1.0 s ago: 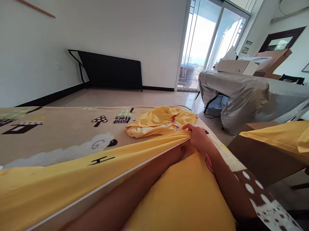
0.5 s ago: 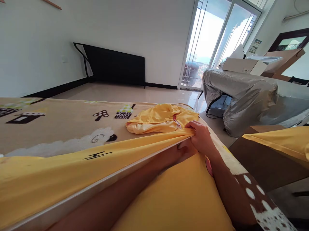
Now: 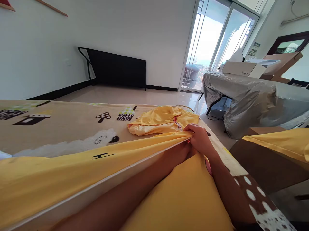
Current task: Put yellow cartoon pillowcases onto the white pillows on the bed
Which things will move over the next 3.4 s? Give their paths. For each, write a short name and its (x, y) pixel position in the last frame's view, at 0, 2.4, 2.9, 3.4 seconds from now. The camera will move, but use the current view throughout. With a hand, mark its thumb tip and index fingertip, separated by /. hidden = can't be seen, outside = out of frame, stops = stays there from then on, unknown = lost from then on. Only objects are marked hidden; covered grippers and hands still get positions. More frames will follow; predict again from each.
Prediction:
left hand: (192, 147)/(195, 140) (196, 149)/(198, 140) (191, 143)/(193, 133) unknown
right hand: (192, 139)/(183, 134) (197, 139)/(190, 134) (196, 141)/(188, 135) (193, 140)/(187, 137)

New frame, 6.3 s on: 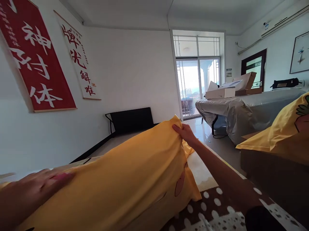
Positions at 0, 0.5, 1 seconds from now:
yellow cartoon pillowcase with white pillow: (123, 180) (125, 179) (127, 168)
right hand: (172, 126)/(174, 132) (185, 150)/(178, 145) (181, 174)/(179, 175)

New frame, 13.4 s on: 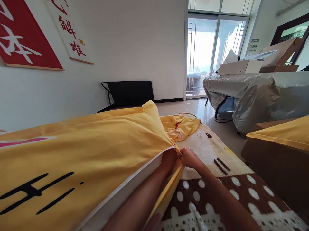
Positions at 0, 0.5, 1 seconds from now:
yellow cartoon pillowcase with white pillow: (97, 160) (88, 170) (66, 177)
right hand: (181, 157)/(180, 160) (183, 160)/(182, 162) (178, 153)/(178, 148)

